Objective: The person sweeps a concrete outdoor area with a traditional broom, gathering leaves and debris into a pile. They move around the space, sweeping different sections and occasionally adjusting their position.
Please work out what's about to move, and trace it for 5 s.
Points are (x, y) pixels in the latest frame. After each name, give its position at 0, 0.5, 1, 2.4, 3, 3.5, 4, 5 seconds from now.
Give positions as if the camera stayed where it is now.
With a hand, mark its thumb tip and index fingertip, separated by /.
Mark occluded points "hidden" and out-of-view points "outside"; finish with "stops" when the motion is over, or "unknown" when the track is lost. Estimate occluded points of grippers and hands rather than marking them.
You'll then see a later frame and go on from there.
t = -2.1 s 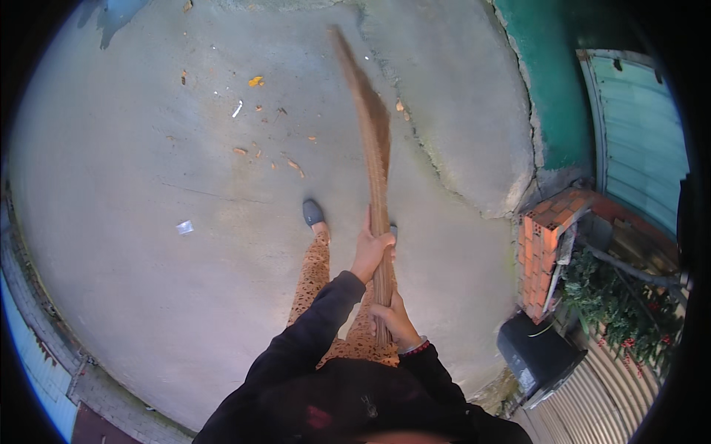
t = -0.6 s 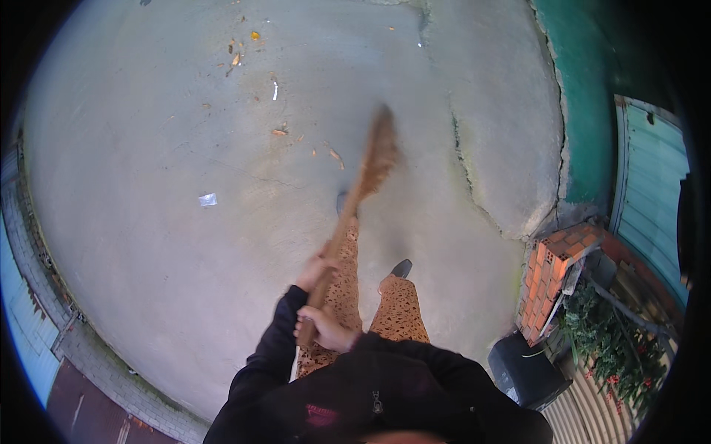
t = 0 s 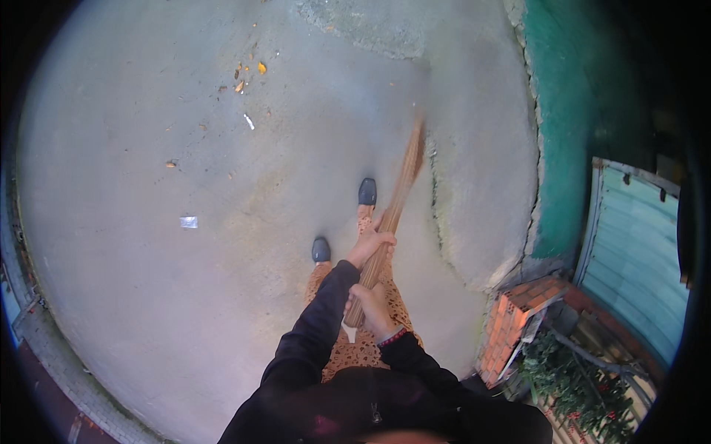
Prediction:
brown straw broom: (394, 211) (354, 123) (406, 121) (239, 7) (189, 56) (257, 52) outside (238, 39)
left hand: (394, 239)/(386, 211) (384, 171)/(350, 150) (436, 183)/(406, 161) (262, 30)/(248, 30) (241, 56)/(239, 63) (302, 45)/(311, 46) outside (276, 5)/(274, 22)
right hand: (352, 286)/(354, 284) (402, 226)/(398, 221) (455, 233)/(450, 231) (249, 38)/(252, 41) (261, 51)/(266, 56) outside outside outside

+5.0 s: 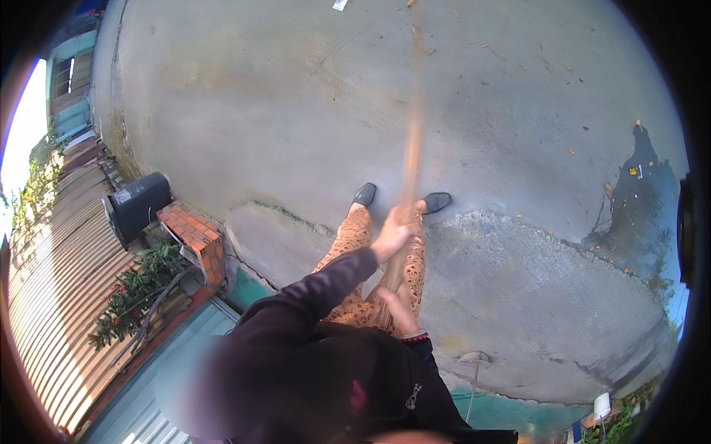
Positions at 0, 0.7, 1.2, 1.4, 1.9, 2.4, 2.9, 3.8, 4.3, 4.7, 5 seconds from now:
brown straw broom: (411, 172) (474, 97) (310, 70) (423, 59) (297, 54) (364, 17) outside outside outside outside hidden
left hand: (416, 228)/(410, 210) (459, 143)/(463, 127) (329, 93)/(329, 96) (443, 110)/(425, 94) (303, 104)/(288, 85) (390, 39)/(363, 30) outside outside outside outside unknown
right hand: (382, 286)/(383, 287) (396, 172)/(401, 167) (309, 109)/(314, 112) (404, 126)/(402, 126) (294, 144)/(307, 147) (564, 153)/(562, 153) (520, 136)/(519, 136) (494, 9)/(493, 8) (521, 17)/(520, 18) outside outside

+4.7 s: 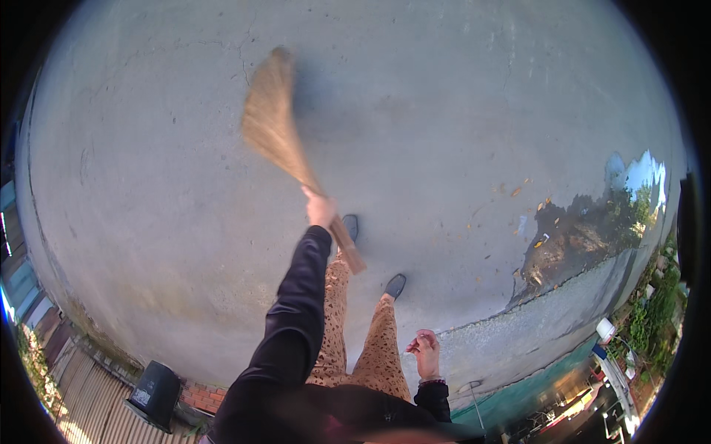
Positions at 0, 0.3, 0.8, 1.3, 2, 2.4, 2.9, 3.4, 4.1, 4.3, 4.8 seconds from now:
brown straw broom: (298, 164) (430, 185) (388, 131) (567, 229) (556, 259) (540, 204) (594, 217) (533, 216) (480, 236) (468, 235) (594, 252)
left hand: (329, 201)/(299, 187) (413, 225)/(409, 188) (372, 180)/(369, 182) (545, 254)/(541, 252) (558, 249)/(544, 243) (541, 167)/(527, 165) (591, 194)/(587, 189) (538, 187)/(529, 186) (554, 175)/(541, 181) (580, 136)/(574, 145) (576, 140)/(568, 150)
right hand: (420, 337)/(418, 334) (416, 319)/(405, 317) (385, 246)/(381, 248) (558, 282)/(552, 279) (576, 214)/(569, 210) (576, 155)/(574, 149) (610, 175)/(604, 170) (571, 170)/(570, 165) (530, 166)/(530, 164) (496, 207)/(497, 204) (600, 222)/(595, 217)

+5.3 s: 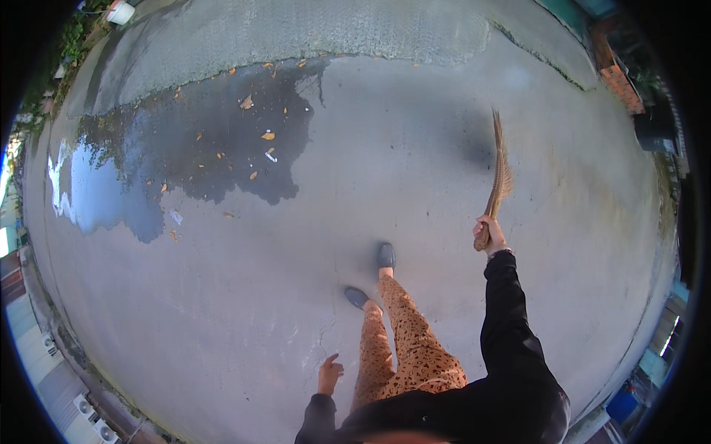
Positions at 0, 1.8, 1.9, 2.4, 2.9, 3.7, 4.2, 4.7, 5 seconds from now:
brown straw broom: (499, 183) (326, 89) (346, 81) (378, 56) outside (310, 63) (246, 94) (268, 65) (244, 139)
left hand: (340, 366)/(337, 355) (288, 302)/(276, 289) (289, 300)/(277, 288) (308, 260)/(290, 253) (315, 251)/(299, 247) (347, 79)/(343, 87) (266, 108)/(268, 111) (288, 83)/(294, 86) (252, 167)/(256, 168)
right hand: (479, 216)/(481, 219) (341, 176)/(345, 175) (363, 165)/(367, 164) (408, 101)/(413, 102) (397, 28)/(401, 31) (343, 115)/(347, 116) (240, 133)/(246, 134) (252, 131)/(259, 130) (225, 210)/(228, 213)

